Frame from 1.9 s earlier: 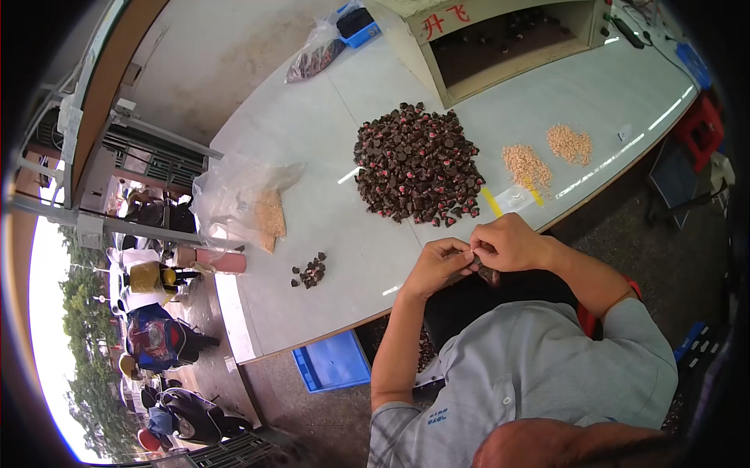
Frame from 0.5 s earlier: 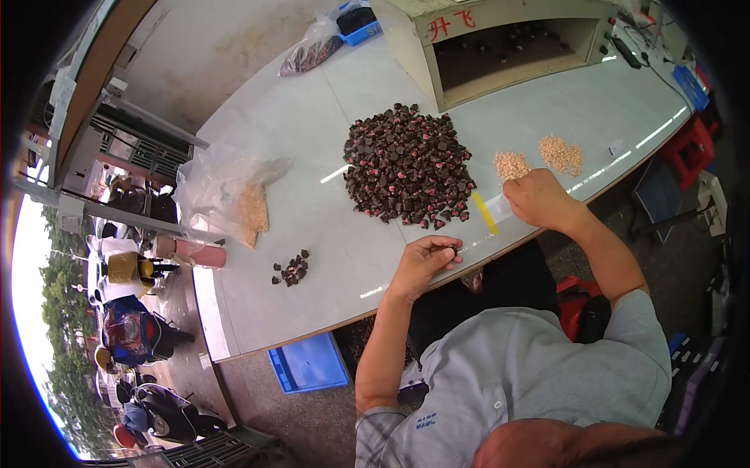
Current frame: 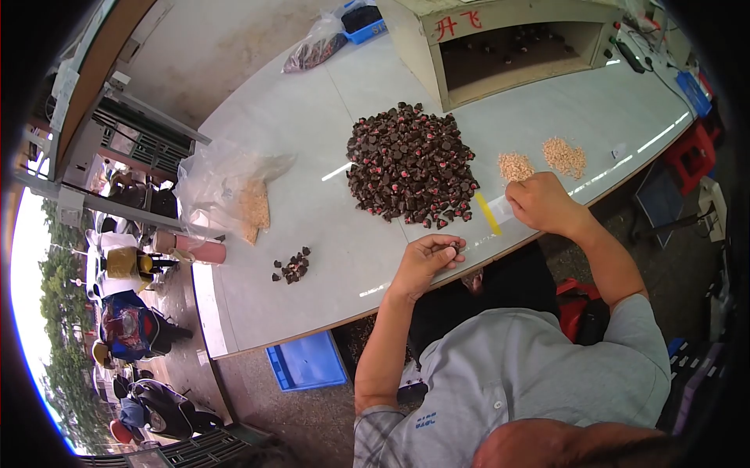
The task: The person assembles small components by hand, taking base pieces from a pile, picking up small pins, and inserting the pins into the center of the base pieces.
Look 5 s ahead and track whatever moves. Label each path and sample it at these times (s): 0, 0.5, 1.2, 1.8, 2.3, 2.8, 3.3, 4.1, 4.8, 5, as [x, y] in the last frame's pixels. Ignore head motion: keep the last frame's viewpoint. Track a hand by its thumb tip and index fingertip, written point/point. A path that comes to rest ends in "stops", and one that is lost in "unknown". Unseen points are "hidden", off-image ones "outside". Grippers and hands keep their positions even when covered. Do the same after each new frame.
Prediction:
tiny beige pin: hidden hidden hidden hidden hidden [486, 240] [462, 245] hidden hidden hidden
left hand: [453, 248]/[456, 239] [452, 249]/[455, 240] [451, 249]/[454, 241] [450, 252]/[453, 242] [451, 252]/[454, 243] [457, 252]/[463, 247] [453, 247]/[457, 247] [461, 255]/[462, 258] [460, 256]/[466, 250] [460, 257]/[465, 250]
right hand: [516, 201]/[520, 198] [471, 244]/[472, 241] [465, 245]/[471, 244] [594, 177]/[594, 175] [583, 183]/[584, 182] [489, 237]/[496, 235] [468, 244]/[471, 239] [472, 255]/[473, 251] [515, 201]/[517, 198] [514, 200]/[516, 198]

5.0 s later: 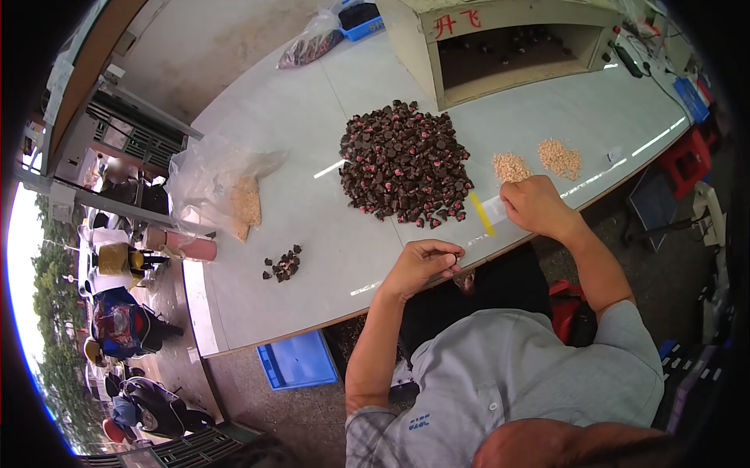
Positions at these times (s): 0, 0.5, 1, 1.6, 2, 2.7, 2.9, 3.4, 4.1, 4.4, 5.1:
left hand: [453, 257]/[459, 250] [452, 255]/[457, 248] [445, 251]/[452, 244] [445, 253]/[452, 246] [443, 249]/[450, 243] [443, 248]/[450, 242] [443, 247]/[450, 242] [444, 249]/[451, 243] [444, 248]/[451, 243] [445, 248]/[452, 243] [316, 261]/[307, 253]
right hand: [509, 201]/[511, 198] [507, 202]/[510, 201] [462, 248]/[465, 245] [454, 248]/[460, 239] [467, 227]/[472, 224] unknown

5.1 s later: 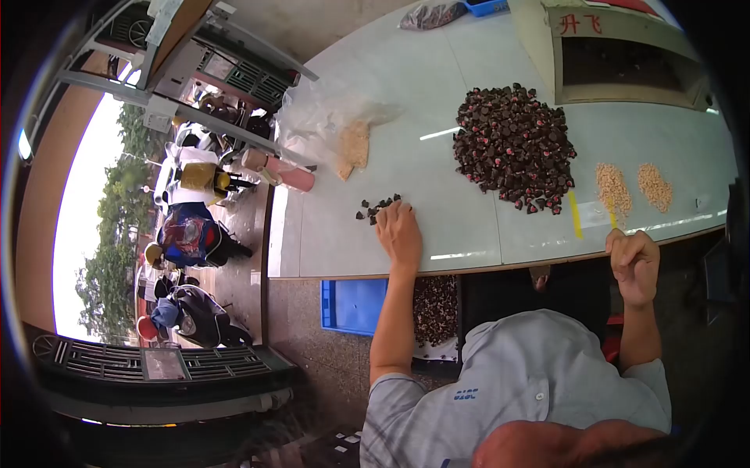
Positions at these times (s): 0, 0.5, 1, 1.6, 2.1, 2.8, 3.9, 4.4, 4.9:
left hand: [413, 214]/[407, 203] [444, 229]/[435, 217] stops
right hand: [646, 267]/[627, 263] [571, 256]/[579, 261] [595, 266]/[597, 270] [649, 217]/[649, 217] [646, 212]/[645, 213] stops

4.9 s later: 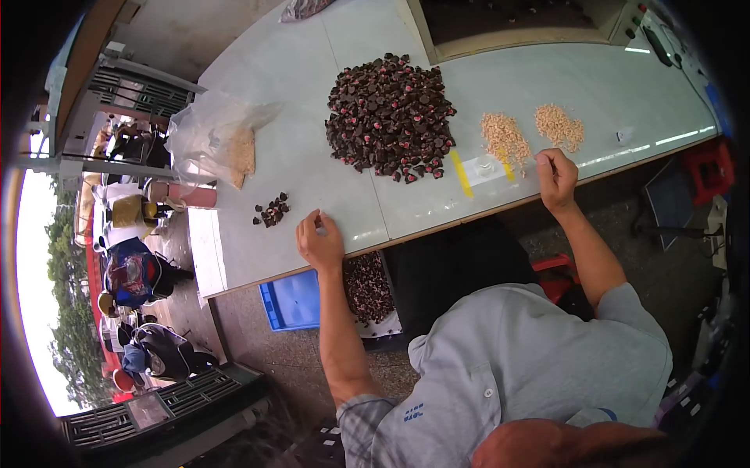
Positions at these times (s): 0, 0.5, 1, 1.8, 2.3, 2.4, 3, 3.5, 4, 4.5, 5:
left hand: [322, 217]/[318, 213] [331, 221]/[323, 212] [326, 221]/[322, 218] [325, 222]/[322, 218] [326, 222]/[322, 220] [323, 223]/[321, 220] [323, 223]/[321, 221] [325, 220]/[324, 219] [327, 220]/[327, 218] [445, 177]/[442, 166] [426, 198]/[429, 193]
right hand: [541, 157]/[540, 160] [548, 151]/[547, 157] [540, 153]/[542, 158] [562, 159]/[554, 161] [627, 193]/[617, 197] [620, 183]/[609, 194] [585, 168]/[575, 181] [585, 167]/[577, 176] [586, 168]/[577, 179] [544, 180]/[548, 176] [531, 178]/[529, 173]

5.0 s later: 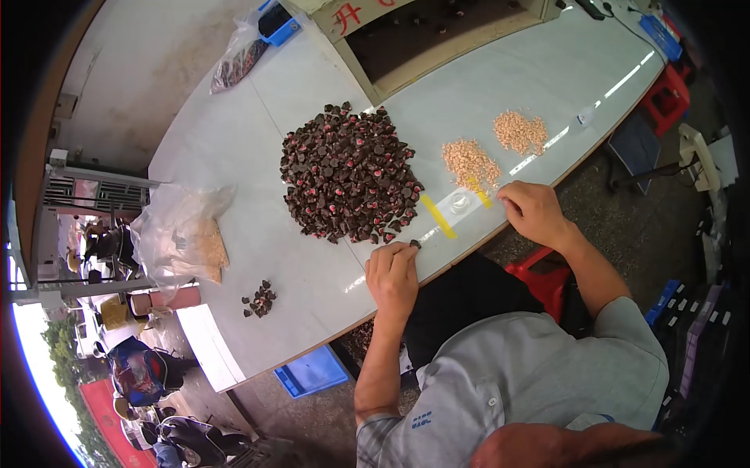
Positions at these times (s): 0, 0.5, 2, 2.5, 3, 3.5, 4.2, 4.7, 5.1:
dark brown cone-shaped base piece: [415, 245] [415, 246] [451, 264] [452, 259] [429, 255] stops
left hand: [410, 255]/[412, 250] [417, 250]/[409, 246] [449, 263]/[451, 261] [447, 259]/[448, 255] [423, 255]/[429, 243] stops
right hand: [509, 201]/[506, 197] [509, 204]/[508, 200] [460, 259]/[462, 256] [464, 247]/[466, 243] [471, 216]/[474, 212] [471, 200]/[475, 198] [469, 201]/[473, 199] [444, 250]/[446, 246] [440, 251]/[443, 247]

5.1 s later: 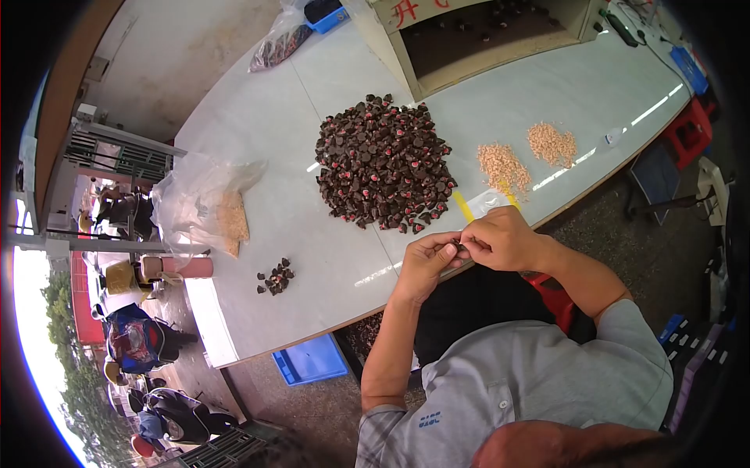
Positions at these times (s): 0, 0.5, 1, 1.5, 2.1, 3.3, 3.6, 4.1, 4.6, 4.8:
tiny beige pin: hidden hidden hidden [543, 175] [467, 244] hidden hidden hidden hidden hidden
left hand: [454, 244]/[461, 235] [452, 245]/[458, 234] [453, 248]/[459, 235] [459, 249]/[464, 238] [465, 246]/[470, 247] [466, 250]/[472, 243] [464, 250]/[470, 241] [458, 247]/[466, 237] stops
right hand: [470, 244]/[474, 240] [494, 210]/[493, 207] [568, 169]/[568, 165] [543, 178]/[548, 175] [473, 248]/[473, 240] [501, 200]/[506, 197] [496, 203]/[502, 199] [498, 203]/[501, 203] [500, 200]/[505, 199] [496, 213]/[501, 211]

